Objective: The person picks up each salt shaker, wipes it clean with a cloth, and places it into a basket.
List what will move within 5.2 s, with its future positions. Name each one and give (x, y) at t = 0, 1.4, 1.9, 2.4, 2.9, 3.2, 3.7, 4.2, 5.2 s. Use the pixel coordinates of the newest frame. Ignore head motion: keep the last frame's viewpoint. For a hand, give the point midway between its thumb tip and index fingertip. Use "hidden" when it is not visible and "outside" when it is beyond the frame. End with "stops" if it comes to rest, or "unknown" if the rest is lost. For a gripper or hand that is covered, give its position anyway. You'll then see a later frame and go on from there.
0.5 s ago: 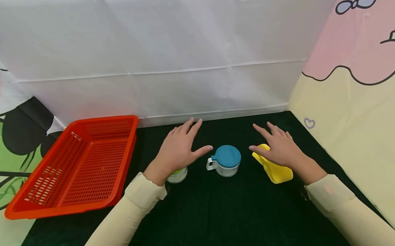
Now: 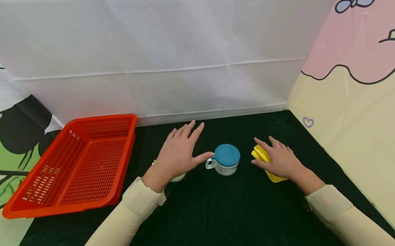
salt shaker with green lid: (178, 178) (178, 178) (178, 178) (178, 178) (178, 178) (172, 165) (173, 164) (180, 154) (209, 138)
yellow cloth: (266, 161) (262, 157) (264, 155) (265, 153) (269, 149) (270, 145) (274, 141) (270, 138) (232, 144)
left hand: (202, 138) (175, 152) (171, 154) (162, 159) (159, 163) (157, 166) (157, 163) (160, 154) (191, 141)
right hand: (248, 148) (250, 156) (252, 154) (254, 151) (257, 145) (259, 141) (261, 136) (255, 130) (225, 128)

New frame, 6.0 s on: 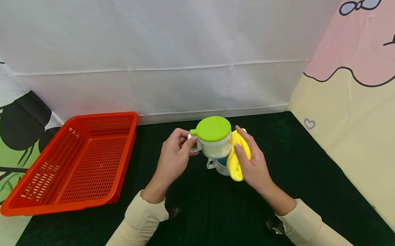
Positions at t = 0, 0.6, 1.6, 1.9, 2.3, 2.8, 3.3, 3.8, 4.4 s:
salt shaker with green lid: (214, 136) (217, 137) (220, 143) (220, 144) (221, 143) (219, 140) (218, 132) stops
yellow cloth: (238, 155) (239, 155) (246, 150) (242, 160) (246, 151) (241, 160) (240, 162) (241, 161) (238, 164)
left hand: (191, 138) (193, 138) (197, 142) (197, 142) (197, 142) (195, 137) (195, 130) stops
right hand: (230, 137) (231, 138) (239, 132) (235, 141) (239, 133) (234, 141) (232, 146) (229, 150) (225, 156)

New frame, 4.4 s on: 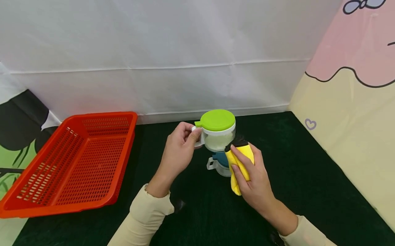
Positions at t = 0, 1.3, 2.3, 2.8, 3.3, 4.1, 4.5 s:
yellow cloth: (239, 164) (235, 156) (232, 157) (230, 154) (231, 152) (227, 147) (243, 145)
right hand: (226, 156) (220, 159) (216, 162) (215, 160) (213, 160) (213, 156) (227, 142)

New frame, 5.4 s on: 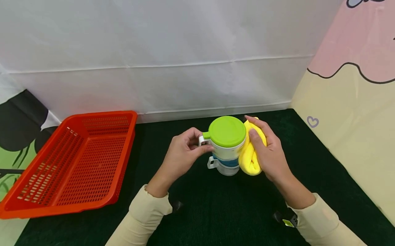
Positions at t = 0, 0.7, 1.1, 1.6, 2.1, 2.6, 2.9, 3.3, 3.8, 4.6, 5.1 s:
salt shaker with green lid: (226, 138) (228, 152) (228, 154) (229, 155) (234, 161) (233, 168) (236, 174) (237, 177) (237, 179) (237, 182) (238, 183)
yellow cloth: (251, 148) (255, 151) (259, 151) (259, 151) (260, 151) (260, 153) (258, 158) (259, 158) (258, 160) (253, 158) (252, 158)
left hand: (204, 146) (202, 156) (202, 156) (203, 156) (207, 159) (206, 161) (208, 164) (209, 165) (210, 168) stops
right hand: (243, 124) (236, 132) (238, 133) (237, 133) (236, 136) (234, 143) (232, 148) (233, 149) (232, 151) (228, 154) (228, 153)

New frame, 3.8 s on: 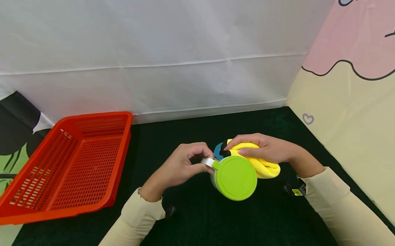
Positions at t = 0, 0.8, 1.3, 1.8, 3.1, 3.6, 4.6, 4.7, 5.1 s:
salt shaker with green lid: (235, 178) (235, 181) (236, 181) (230, 173) (221, 129) (218, 125) (220, 143) (225, 147) (216, 143)
yellow cloth: (255, 159) (251, 157) (249, 157) (250, 155) (246, 146) (243, 151) (250, 140) (252, 137) (242, 150)
left hand: (207, 167) (209, 169) (209, 168) (206, 163) (198, 134) (198, 132) (200, 148) (201, 151) (199, 147)
right hand: (229, 150) (225, 153) (225, 152) (227, 147) (240, 127) (228, 146) (231, 139) (233, 135) (225, 154)

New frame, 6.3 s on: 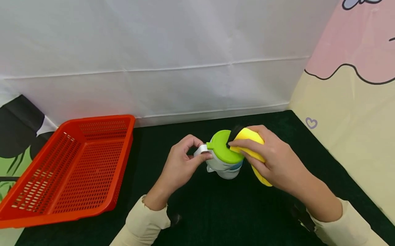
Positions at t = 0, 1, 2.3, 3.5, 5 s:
salt shaker with green lid: (225, 151) (226, 153) (229, 156) (227, 162) (225, 151)
yellow cloth: (250, 148) (250, 146) (246, 141) (245, 145) (241, 134)
left hand: (203, 153) (204, 155) (207, 156) (209, 160) (202, 152)
right hand: (231, 151) (230, 150) (226, 143) (226, 145) (224, 136)

